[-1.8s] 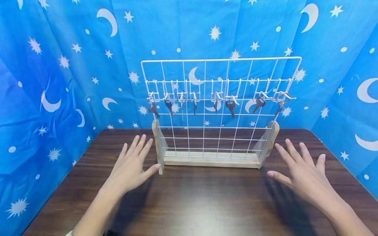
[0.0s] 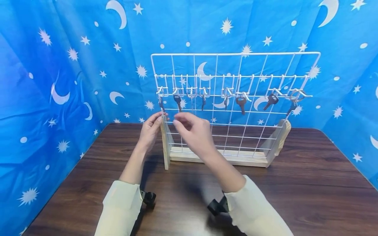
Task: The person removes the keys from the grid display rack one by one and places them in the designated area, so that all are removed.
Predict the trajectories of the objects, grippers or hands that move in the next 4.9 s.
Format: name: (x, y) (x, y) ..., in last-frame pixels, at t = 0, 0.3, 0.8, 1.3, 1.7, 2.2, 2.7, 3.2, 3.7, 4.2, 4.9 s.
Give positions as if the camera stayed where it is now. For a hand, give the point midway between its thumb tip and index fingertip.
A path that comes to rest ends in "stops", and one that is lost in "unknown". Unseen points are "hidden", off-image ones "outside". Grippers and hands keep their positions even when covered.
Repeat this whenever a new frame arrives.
silver key with ring: (161, 104) (161, 103) (159, 104) (160, 104) (162, 107) (176, 129) (185, 142) (183, 157) (182, 167) (178, 175) (178, 179)
right hand: (178, 119) (162, 104) (159, 104) (161, 106) (162, 109) (175, 129) (184, 143) (185, 156) (183, 166) (181, 173) (182, 176)

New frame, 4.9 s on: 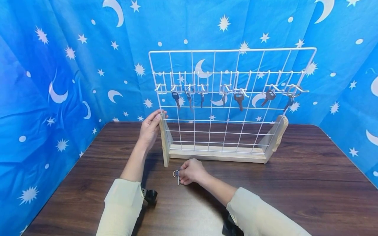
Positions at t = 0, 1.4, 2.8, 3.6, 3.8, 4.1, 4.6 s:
right hand: (181, 174) (182, 152) (178, 99) (175, 101) stops

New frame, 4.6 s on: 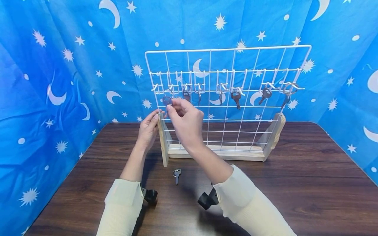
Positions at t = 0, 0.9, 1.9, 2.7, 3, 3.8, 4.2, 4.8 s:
silver key with ring: (167, 102) (175, 114) (189, 137) (189, 162) (189, 171) (188, 175) stops
right hand: (171, 103) (177, 114) (192, 138) (192, 163) (192, 170) (192, 173) (191, 174) (193, 159)

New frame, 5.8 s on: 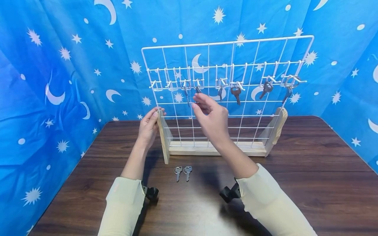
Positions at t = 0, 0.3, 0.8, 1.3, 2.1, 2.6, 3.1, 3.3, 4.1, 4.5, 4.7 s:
silver key with ring: (187, 94) (187, 94) (184, 92) (184, 95) (187, 97) (194, 91) (200, 104) (200, 115) (196, 142) (195, 153) (195, 160)
right hand: (195, 99) (190, 95) (188, 94) (188, 97) (191, 98) (198, 93) (204, 107) (203, 116) (198, 142) (198, 152) (198, 159)

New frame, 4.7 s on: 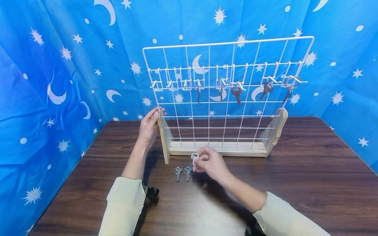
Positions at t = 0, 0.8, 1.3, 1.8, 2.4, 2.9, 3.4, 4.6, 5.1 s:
silver key with ring: (195, 160) (196, 171) (197, 173) stops
right hand: (198, 159) (200, 169) (202, 171) (203, 172) (201, 149) (204, 108) (200, 97) (203, 97) (205, 100)

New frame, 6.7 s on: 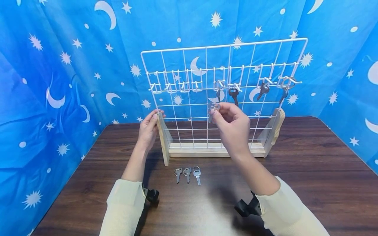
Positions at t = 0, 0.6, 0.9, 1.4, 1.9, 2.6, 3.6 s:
silver key with ring: (214, 109) (210, 128) (211, 137) (207, 153) (206, 164) (207, 172) (207, 174)
right hand: (215, 109) (213, 128) (213, 137) (210, 152) (208, 163) (209, 170) (210, 171)

